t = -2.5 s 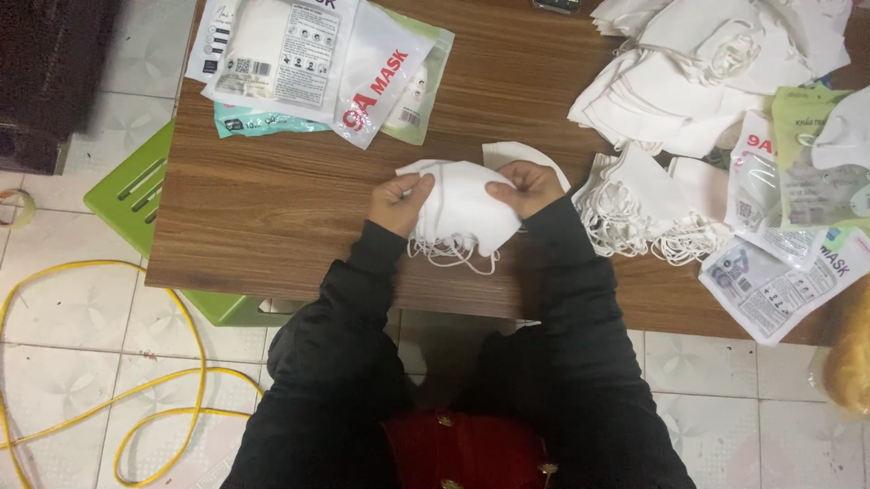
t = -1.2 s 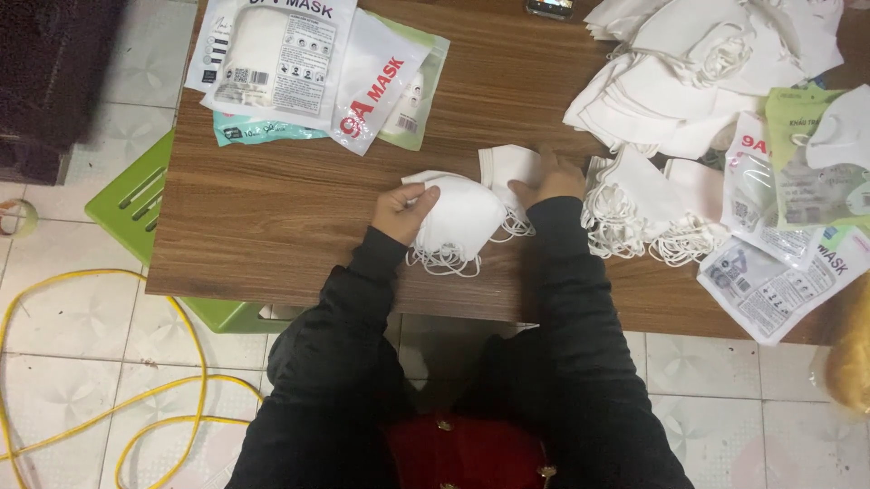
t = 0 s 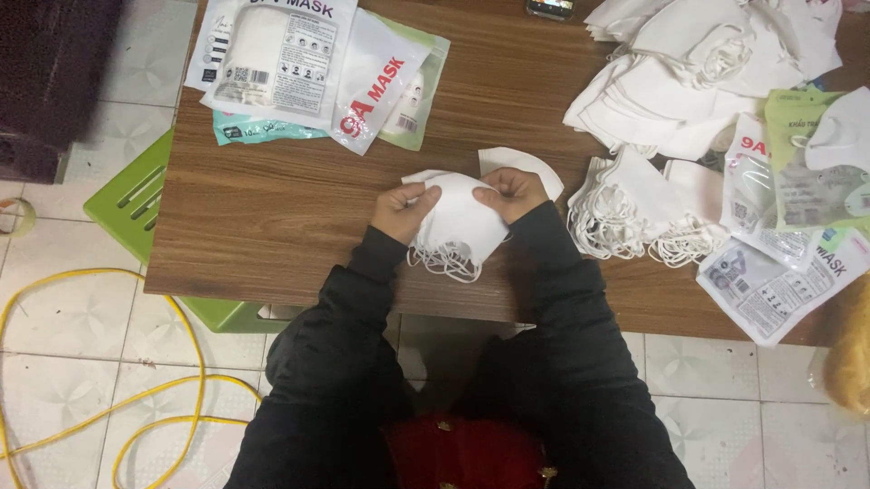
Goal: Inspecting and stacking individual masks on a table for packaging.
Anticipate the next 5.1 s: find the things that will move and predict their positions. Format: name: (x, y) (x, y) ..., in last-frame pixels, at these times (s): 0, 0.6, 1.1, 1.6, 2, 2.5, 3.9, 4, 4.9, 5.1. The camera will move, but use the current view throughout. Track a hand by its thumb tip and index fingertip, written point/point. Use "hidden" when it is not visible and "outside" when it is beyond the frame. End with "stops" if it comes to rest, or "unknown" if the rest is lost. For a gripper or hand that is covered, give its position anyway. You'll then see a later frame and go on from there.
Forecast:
white folded mask: (519, 164) (519, 164) (519, 164) (526, 164) (476, 209) (464, 214) (461, 214) (461, 214) (455, 211) (451, 210)
right hand: (472, 193)/(478, 187) (515, 168)/(521, 156) (520, 184)/(547, 150) (551, 149)/(557, 148) (488, 186)/(495, 178) (475, 190)/(483, 185) (519, 182)/(527, 179) (522, 182)/(527, 181) (539, 156)/(544, 150) (544, 154)/(549, 149)

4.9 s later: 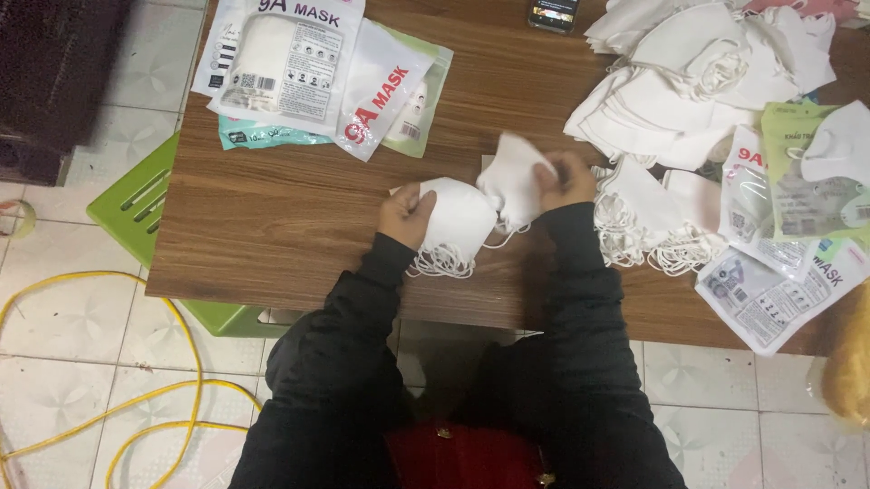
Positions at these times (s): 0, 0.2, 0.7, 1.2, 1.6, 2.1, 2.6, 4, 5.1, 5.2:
stack of white masks: (451, 223) (447, 222) (454, 226) (458, 220) (457, 220) (455, 219) (440, 217) (459, 220) (437, 200) (445, 204)
white folded mask: (517, 179) (518, 178) (467, 218) (464, 213) (463, 213) (459, 212) hidden hidden hidden hidden
white folded mask: hidden hidden (508, 173) (508, 173) (508, 180) (518, 177) (501, 183) (467, 211) (451, 192) (458, 196)
left hand: (431, 192)/(436, 189) (431, 192)/(434, 189) (443, 193)/(448, 188) (439, 192)/(443, 188) (440, 192)/(442, 188) (438, 191)/(440, 187) (430, 183)/(434, 180) (449, 191)/(446, 184) (414, 176)/(398, 149) (420, 180)/(392, 132)
right hand: (539, 164)/(544, 158) (544, 163)/(548, 157) (479, 197)/(483, 192) (516, 181)/(540, 162) (516, 191)/(531, 186) (530, 184)/(550, 174) (507, 176)/(517, 163) (475, 201)/(486, 200) (524, 169)/(541, 146) (517, 176)/(544, 148)

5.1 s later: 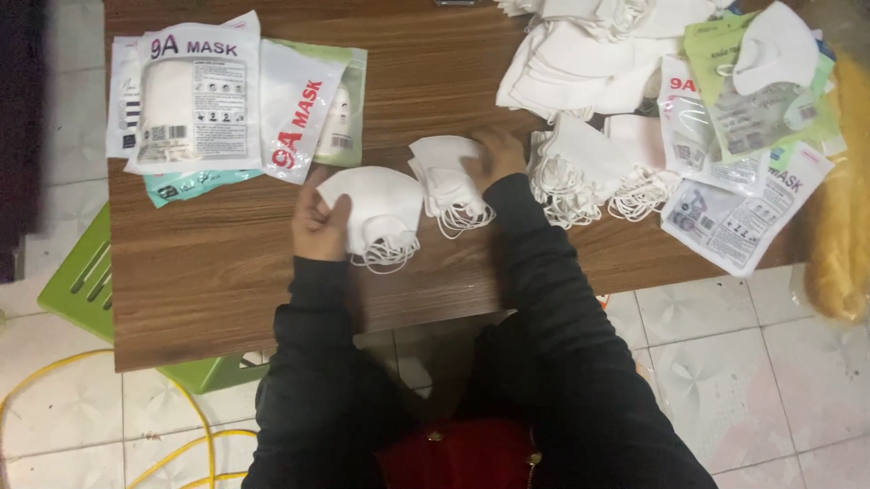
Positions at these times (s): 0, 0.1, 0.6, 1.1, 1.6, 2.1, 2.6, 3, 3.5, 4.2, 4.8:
stack of white masks: (374, 212) (381, 215) (380, 218) (389, 218) stops
small bundle of white masks: (449, 179) (447, 180) (419, 192) stops
white folded mask: (450, 166) (450, 166) (449, 159) (395, 212) (393, 218) (392, 216) (392, 217) (393, 218) (393, 218) (390, 217) hidden
white folded mask: hidden hidden hidden (445, 170) (445, 170) (435, 175) (435, 174) (436, 175) (438, 175) (438, 162) (395, 221)
left hand: (342, 194)/(321, 171) (349, 197)/(307, 157) (358, 199)/(359, 185) (358, 190)/(365, 193) (361, 193)/(361, 198) (353, 189)/(364, 199) (353, 189)/(365, 200) (354, 192)/(365, 202) (354, 192)/(366, 200) (352, 191)/(362, 194) (368, 193)/(375, 194)
right hand: (462, 156)/(472, 129) (457, 165)/(478, 129) (469, 138)/(475, 131) (405, 188)/(409, 178) (443, 176)/(470, 139) (457, 162)/(467, 147) (461, 156)/(465, 149) (457, 168)/(467, 152) (461, 168)/(470, 150) (467, 140)/(476, 131) (412, 191)/(415, 186)

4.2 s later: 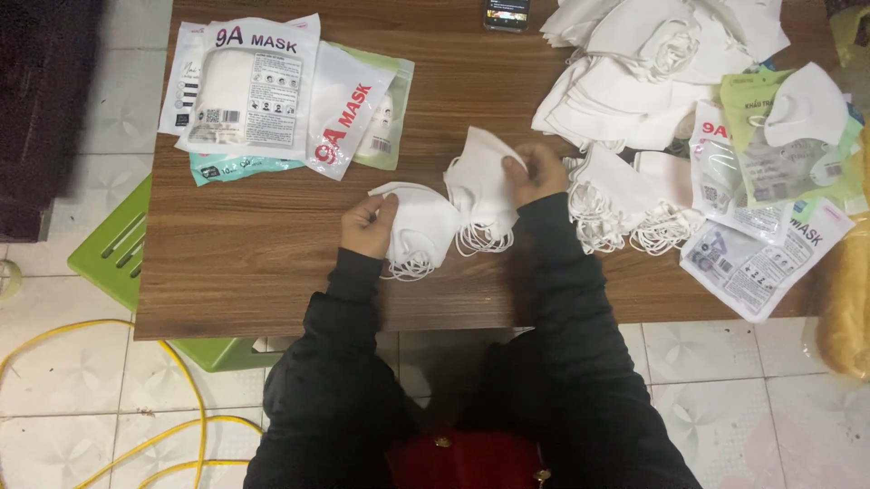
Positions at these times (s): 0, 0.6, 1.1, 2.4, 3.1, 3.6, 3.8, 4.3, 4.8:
white folded mask: (485, 174) (438, 225) (436, 228) (409, 218) hidden hidden hidden hidden hidden
white folded mask: hidden (491, 179) (491, 179) (468, 193) (432, 221) (431, 219) (432, 219) (425, 217) hidden
white folded mask: hidden hidden hidden hidden (481, 186) (481, 186) (481, 186) (485, 180) (447, 212)
left hand: (391, 193)/(399, 198) (407, 197)/(413, 199) (410, 206)/(415, 204) (393, 192)/(397, 192) (399, 193)/(404, 193) (400, 190)/(406, 192) (400, 191)/(404, 194) (391, 190)/(396, 191) (398, 191)/(402, 192)
right hand: (507, 158)/(516, 150) (448, 200)/(450, 196) (441, 206)/(444, 199) (484, 170)/(490, 165) (441, 192)/(446, 190) (482, 195)/(505, 159) (485, 193)/(506, 160) (504, 156)/(508, 151) (464, 185)/(469, 181)

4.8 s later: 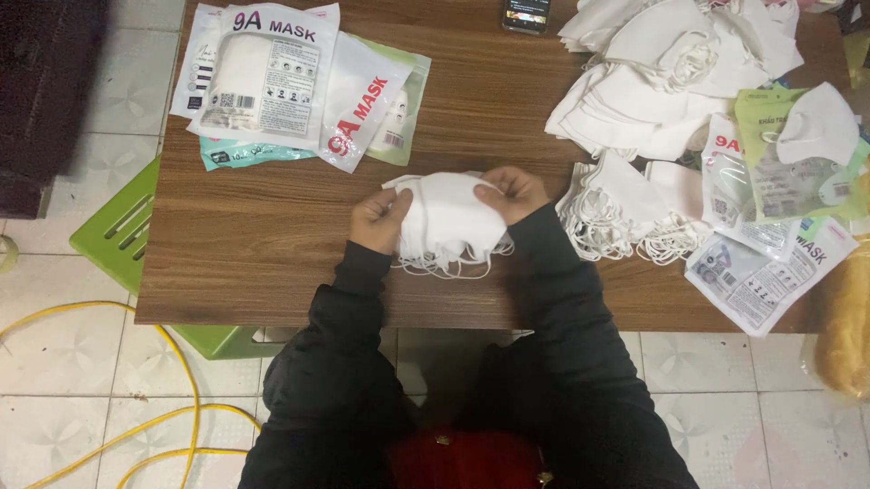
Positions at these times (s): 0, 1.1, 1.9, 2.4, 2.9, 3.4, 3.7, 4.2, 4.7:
white folded mask: (461, 213) (446, 215) (444, 216) (435, 215) hidden hidden hidden hidden hidden
white folded mask: hidden (488, 187) (487, 190) (515, 167) (471, 213) (450, 227) (456, 211) (450, 223) (444, 221)
right hand: (477, 186)/(481, 183) (485, 194)/(509, 164) (491, 198)/(507, 183) (540, 154)/(547, 153) (484, 187)/(485, 172) (463, 201)/(463, 190) (473, 185)/(477, 175) (467, 194)/(470, 189) (475, 180)/(477, 175)

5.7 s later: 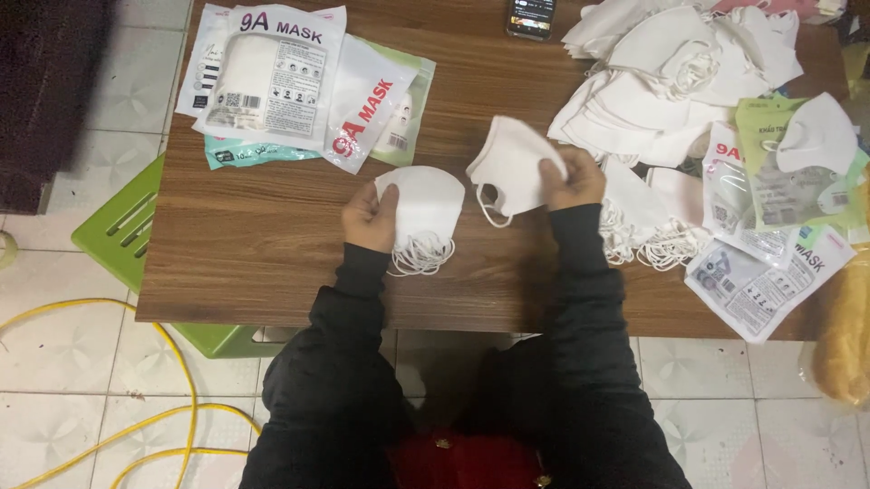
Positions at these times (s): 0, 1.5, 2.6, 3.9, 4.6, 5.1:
stack of white masks: (423, 212) (432, 222) (411, 189) (423, 211) (428, 219) (438, 228)
white folded mask: (515, 164) (456, 216) (427, 183) (431, 204) hidden hidden
white folded mask: hidden hidden (484, 191) (519, 169) (473, 176) (457, 185)
left hand: (391, 182)/(395, 177) (417, 187)/(421, 184) (372, 176)/(370, 162) (398, 184)/(390, 179) (403, 185)/(405, 179) (425, 196)/(421, 184)
right hand: (546, 161)/(551, 156) (471, 196)/(477, 193) (488, 200)/(492, 197) (531, 172)/(546, 162) (483, 177)/(495, 177) (476, 178)/(489, 179)

